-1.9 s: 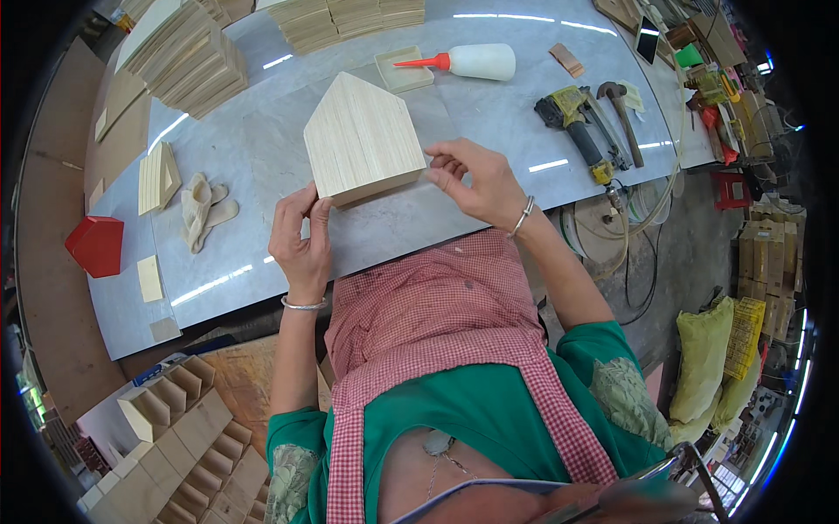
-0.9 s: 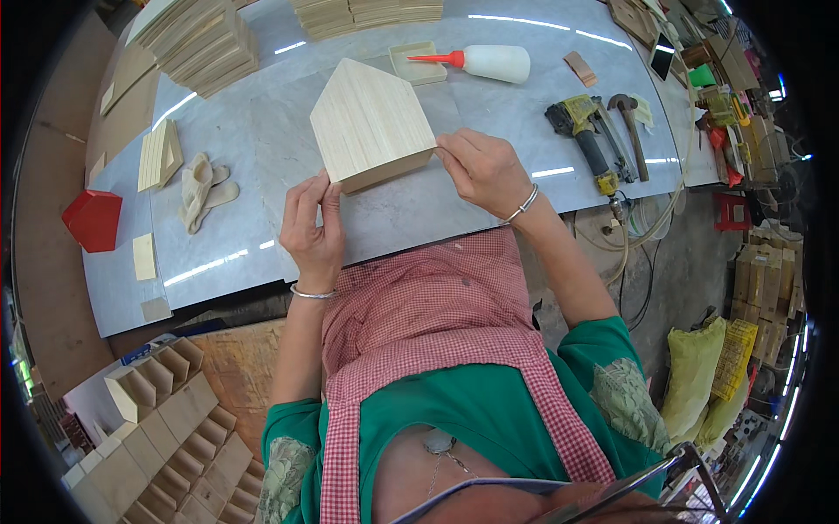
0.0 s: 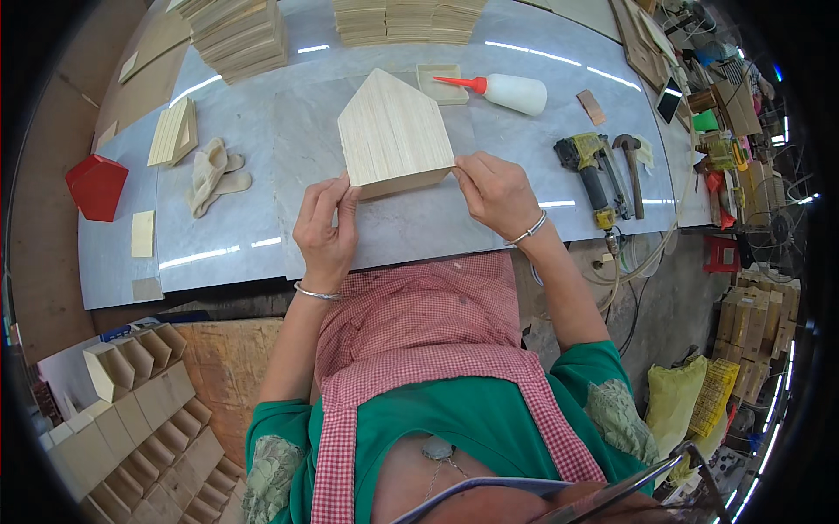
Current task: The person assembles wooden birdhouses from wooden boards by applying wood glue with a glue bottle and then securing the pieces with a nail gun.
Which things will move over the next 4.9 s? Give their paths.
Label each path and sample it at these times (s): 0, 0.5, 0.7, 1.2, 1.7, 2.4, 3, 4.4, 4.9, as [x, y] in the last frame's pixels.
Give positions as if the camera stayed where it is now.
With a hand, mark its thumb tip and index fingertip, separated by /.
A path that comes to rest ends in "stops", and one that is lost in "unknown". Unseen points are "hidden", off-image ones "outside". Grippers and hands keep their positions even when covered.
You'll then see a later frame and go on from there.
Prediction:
yellow nail gun: [589, 172] [589, 172] [589, 172] [589, 172] [589, 172] [589, 172] [589, 167] [533, 169] [491, 173]
left hand: [355, 189]/[349, 176] [374, 193]/[359, 180] [370, 186]/[357, 166] [368, 184]/[365, 166] [365, 180]/[362, 163] [346, 183]/[347, 167] [363, 187]/[356, 170] [363, 184]/[360, 167] [371, 187]/[368, 170]
right hand: [461, 174]/[460, 163] [470, 173]/[473, 172] [462, 168]/[468, 166] [459, 164]/[468, 165] [455, 162]/[464, 165] [512, 169]/[516, 158] [586, 197]/[606, 168] [519, 215]/[526, 211] [481, 228]/[496, 223]

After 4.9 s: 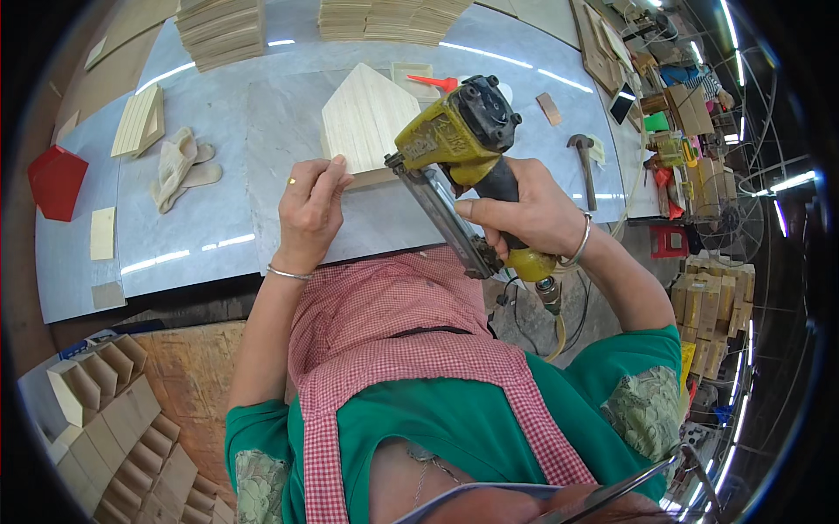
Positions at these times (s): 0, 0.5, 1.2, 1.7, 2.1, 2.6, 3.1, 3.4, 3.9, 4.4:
wooden birdhouse: [367, 123] [366, 118] [357, 112] [356, 113] [354, 109] [370, 128] [389, 152] stops
yellow nail gun: [469, 160] [452, 166] [448, 162] [418, 161] [411, 157] [484, 166] [522, 184] [523, 200] [514, 206] [504, 205]
left hand: [344, 175]/[344, 158] [337, 182]/[343, 170] [310, 191]/[331, 155] [317, 191]/[340, 157] [313, 189]/[338, 155] [327, 152]/[329, 117] [377, 203]/[379, 183] stops
right hand: [463, 208]/[472, 206] [454, 206]/[464, 196] [451, 207]/[463, 205] [419, 218]/[427, 204] [412, 218]/[424, 208] [475, 213]/[488, 213] [506, 227]/[511, 224] [506, 245]/[508, 237] [502, 258]/[507, 249] [494, 260]/[503, 255]

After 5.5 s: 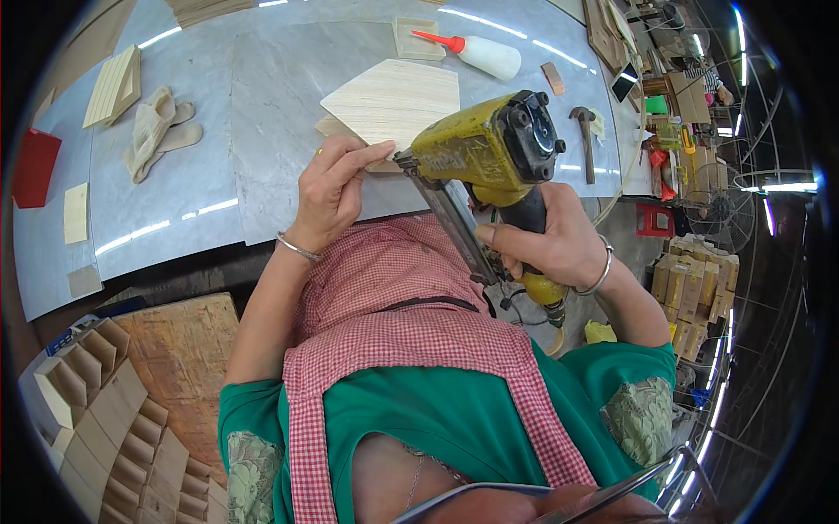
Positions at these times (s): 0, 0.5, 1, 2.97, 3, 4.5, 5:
wooden birdhouse: [393, 106] [394, 105] [405, 107] [375, 116] [376, 117] [392, 81] [402, 85]
yellow nail gun: hidden [490, 171] [577, 179] [553, 107] [553, 107] [553, 107] [540, 112]
left hand: [360, 166]/[387, 145] [359, 162]/[384, 147] [462, 177]/[414, 147] [346, 140]/[332, 134] [335, 126]/[323, 122] [379, 122]/[388, 106] [389, 119]/[395, 104]

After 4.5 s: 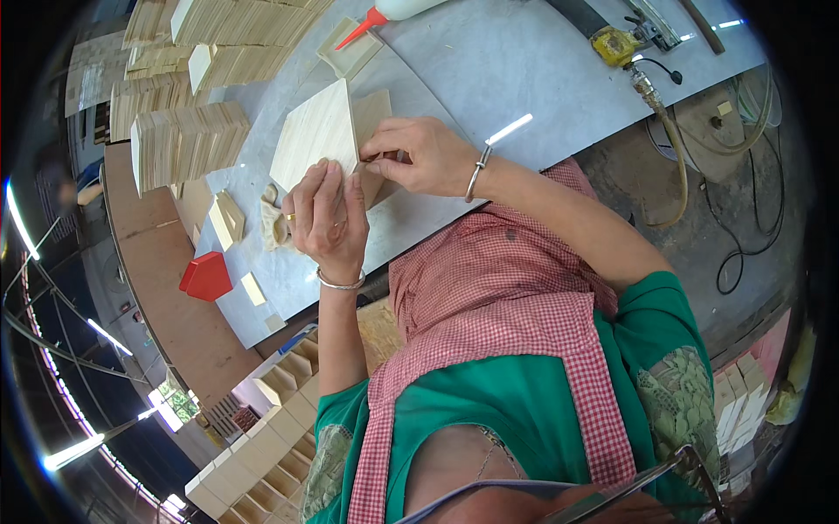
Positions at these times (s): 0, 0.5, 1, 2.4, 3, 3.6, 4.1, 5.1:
wooden birdhouse: [328, 138] [261, 189] [228, 247] [233, 243] [226, 247] [223, 250] [224, 227] [250, 274]
yellow nail gun: [596, 24] outside [490, 17] [312, 195] [301, 218] [294, 221] outside outside
left hand: [349, 175]/[337, 164] [335, 183]/[335, 164] [319, 182]/[319, 162] [314, 175]/[315, 154] [304, 176]/[306, 160] [298, 180]/[302, 158] [351, 194]/[300, 144] [278, 243]/[307, 187]
right hand: [375, 166]/[367, 157] [580, 28]/outside [538, 98]/[536, 53] [365, 265]/[392, 218] [353, 283]/[382, 245] [352, 288]/[376, 245] [578, 29]/outside [318, 133]/[303, 101]

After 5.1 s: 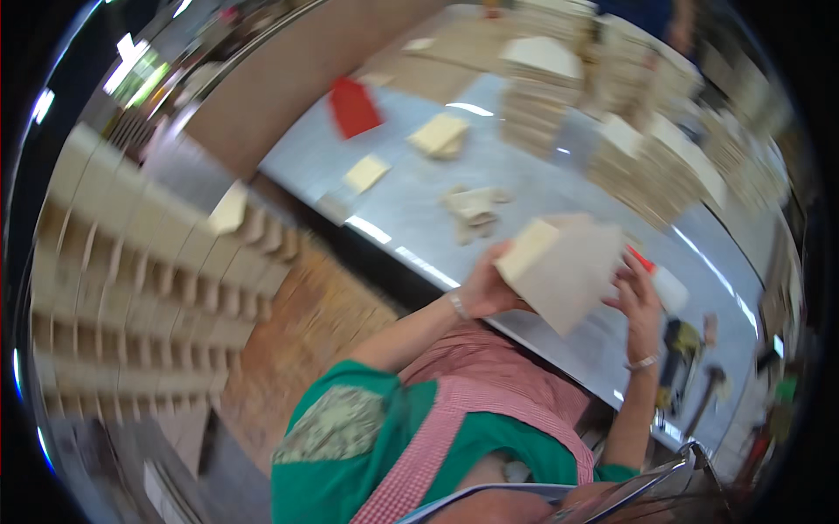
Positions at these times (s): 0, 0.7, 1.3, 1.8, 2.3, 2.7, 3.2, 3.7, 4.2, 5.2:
wooden birdhouse: [561, 270] [540, 232] [434, 194] [209, 191] [212, 198] [233, 195] stops
bunch of small wooden boards: [439, 135] [439, 135] [439, 135] [439, 135] [439, 135] [439, 135] [445, 132] [443, 138] [443, 141] [503, 182]
left hand: [505, 238]/[544, 249] [464, 284]/[493, 299] [436, 214]/[440, 200] [208, 202]/[208, 198] [206, 213]/[210, 209] [266, 223]/[274, 219] [461, 157]/[446, 144] [458, 153]/[429, 123] [448, 158]/[433, 121] [518, 216]/[498, 153]
right hand: [618, 282]/[624, 257] [553, 266]/[546, 260] [497, 288]/[486, 285] [502, 304]/[495, 305] [489, 311]/[486, 312] [534, 317]/[528, 319] [594, 359]/[588, 355] [600, 354]/[593, 350] [584, 341]/[579, 336] [565, 297]/[583, 275]

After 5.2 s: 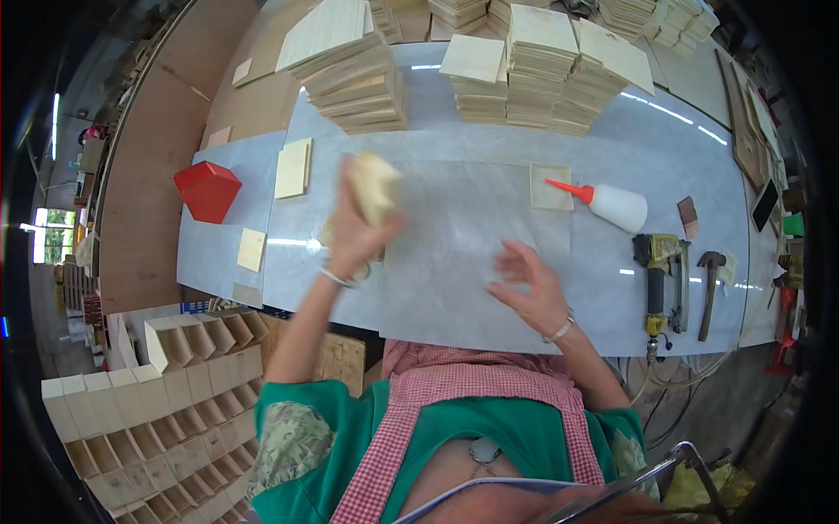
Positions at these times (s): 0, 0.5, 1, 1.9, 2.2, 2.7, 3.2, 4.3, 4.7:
white glue bottle with red nozzle: [612, 204] [612, 204] [612, 204] [612, 204] [630, 223] [655, 217] [588, 214] [585, 211] [613, 221]
bunch of small wooden boards: [372, 187] [487, 244] [495, 253] [499, 265] [529, 253] [505, 255] stops
left hand: [403, 217]/[349, 161] [489, 284]/[467, 217] [495, 275]/[478, 227] [488, 286]/[480, 247] [504, 277]/[496, 234] [491, 277]/[483, 238] stops
right hand: [492, 283]/[506, 244] [504, 278]/[513, 228] [501, 289]/[516, 228] [640, 203]/[651, 183] [638, 239]/[643, 210] [680, 217]/[691, 188] [628, 197]/[626, 180] [619, 195]/[623, 173] [648, 208]/[650, 188]

